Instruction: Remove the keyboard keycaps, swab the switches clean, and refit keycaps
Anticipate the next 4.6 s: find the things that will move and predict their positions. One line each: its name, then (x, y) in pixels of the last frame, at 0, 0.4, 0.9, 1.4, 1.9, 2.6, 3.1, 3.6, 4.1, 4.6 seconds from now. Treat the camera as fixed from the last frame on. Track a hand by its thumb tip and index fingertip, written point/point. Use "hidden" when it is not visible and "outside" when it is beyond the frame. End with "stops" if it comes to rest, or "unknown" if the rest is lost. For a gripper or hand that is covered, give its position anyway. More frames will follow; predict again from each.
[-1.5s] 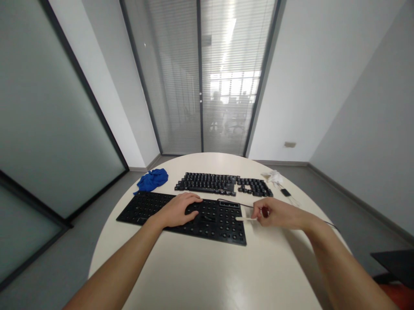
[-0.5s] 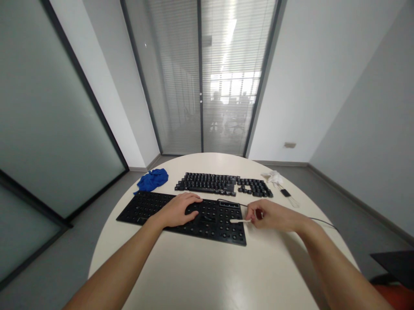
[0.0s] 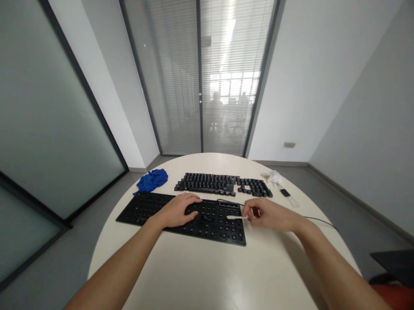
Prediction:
long cotton swab: (243, 217) (241, 220) (239, 220) (239, 218) (238, 217) (236, 221) (235, 225) (243, 226) (251, 228) (248, 232)
right hand: (253, 222)/(246, 221) (252, 225)/(244, 223) (251, 225)/(243, 223) (250, 223)/(242, 223) (249, 221)/(240, 221) (247, 226)/(238, 225) (247, 229)/(239, 229) (256, 229)/(246, 230) (263, 230)/(253, 230) (260, 233)/(250, 234)

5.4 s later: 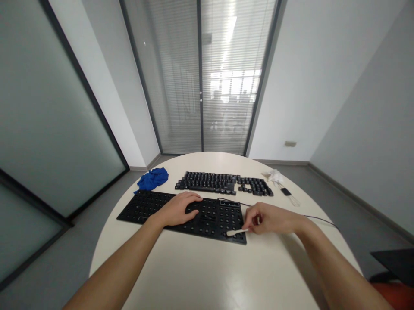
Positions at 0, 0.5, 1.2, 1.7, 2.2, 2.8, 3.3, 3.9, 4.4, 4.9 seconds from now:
long cotton swab: (243, 231) (253, 228) (234, 212) (238, 222) (239, 218) (245, 230) (243, 208) (251, 226) (248, 209) (222, 228)
right hand: (253, 231)/(244, 234) (264, 230)/(254, 231) (240, 213)/(234, 214) (245, 221)/(238, 223) (248, 216)/(242, 219) (255, 226)/(247, 230) (251, 209)/(246, 210) (261, 226)/(254, 228) (254, 208)/(251, 209) (233, 227)/(223, 229)

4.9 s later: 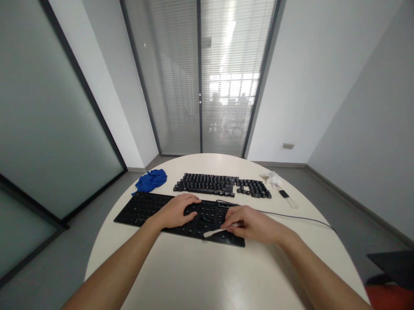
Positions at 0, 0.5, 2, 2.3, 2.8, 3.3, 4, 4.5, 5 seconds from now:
long cotton swab: (220, 230) (221, 215) (215, 209) (230, 190) (284, 177) (287, 188) (286, 190) (286, 194) (286, 194)
left hand: (195, 214)/(202, 203) (196, 214)/(203, 203) (196, 213)/(205, 203) (196, 213)/(204, 203) (195, 213)/(204, 203) (195, 213)/(204, 203) (195, 213)/(204, 203) (204, 212)/(209, 204) (207, 241)/(212, 206)
right hand: (231, 229)/(221, 231) (230, 216)/(221, 217) (223, 211)/(216, 212) (237, 193)/(231, 191) (286, 182)/(286, 180) (289, 190)/(290, 191) (286, 190)/(288, 190) (244, 186)/(243, 187) (228, 205)/(226, 202)

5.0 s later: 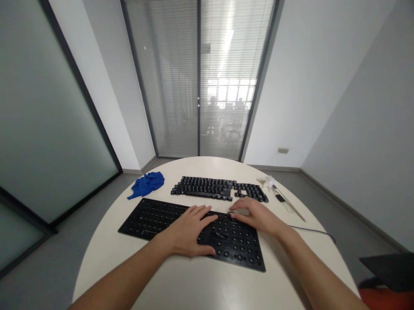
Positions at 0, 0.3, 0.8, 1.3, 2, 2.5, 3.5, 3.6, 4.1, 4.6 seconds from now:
black keyboard base: (191, 232) (190, 230) (189, 226) stops
long black keycap: (266, 199) (266, 199) (267, 200) (268, 202) (249, 226) (250, 237) (250, 241) stops
left hand: (213, 255)/(217, 217) (215, 253)/(219, 217) (211, 245)/(216, 218) (208, 243)/(214, 217) unknown
right hand: (234, 215)/(231, 212) (265, 200)/(262, 193) (265, 203)/(264, 196) (271, 205)/(269, 203) (250, 234)/(250, 228) (247, 238)/(257, 238) (244, 239)/(255, 237) (244, 239)/(255, 237) (245, 242)/(255, 238) (244, 241)/(255, 234)

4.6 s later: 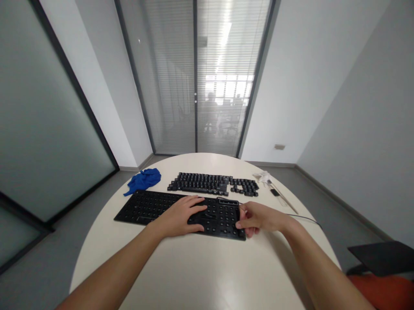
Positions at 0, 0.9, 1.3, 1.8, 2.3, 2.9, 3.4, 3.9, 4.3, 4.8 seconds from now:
left hand: (202, 230)/(207, 208) (202, 229)/(207, 208) (202, 230)/(208, 208) (202, 230)/(208, 209) (203, 230)/(208, 208) (203, 229)/(210, 209) (243, 241)/(242, 236) (243, 237)/(240, 234) (244, 237)/(243, 233) (245, 237)/(246, 233)
right hand: (234, 229)/(245, 223) (237, 227)/(245, 224) (240, 230)/(243, 225) (239, 230)/(246, 227) (238, 228)/(244, 228) (235, 229)/(245, 227) (238, 229)/(246, 227) (244, 224)/(244, 228) stops

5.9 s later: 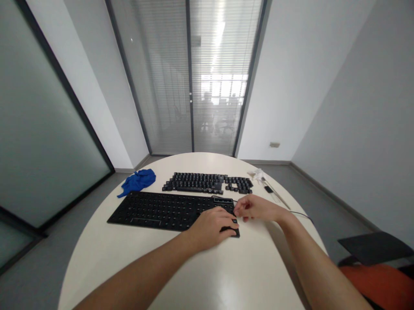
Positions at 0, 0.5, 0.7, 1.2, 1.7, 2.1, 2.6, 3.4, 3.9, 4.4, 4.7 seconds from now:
small black keycap: (250, 191) (250, 191) (250, 191) (250, 191) (250, 191) (229, 222) (227, 229) stops
left hand: (237, 234)/(239, 229) (235, 239)/(238, 232) (235, 242)/(239, 231) (225, 223)/(230, 214) (215, 217)/(221, 208) stops
right hand: (237, 214)/(236, 217) (236, 212)/(237, 215) (244, 191)/(244, 193) (253, 194)/(252, 190) (252, 193)/(254, 193) (232, 226)/(229, 222) (232, 234)/(231, 229) (231, 234)/(228, 230) (232, 235)/(228, 230) (232, 236)/(228, 230) (234, 202)/(234, 205)

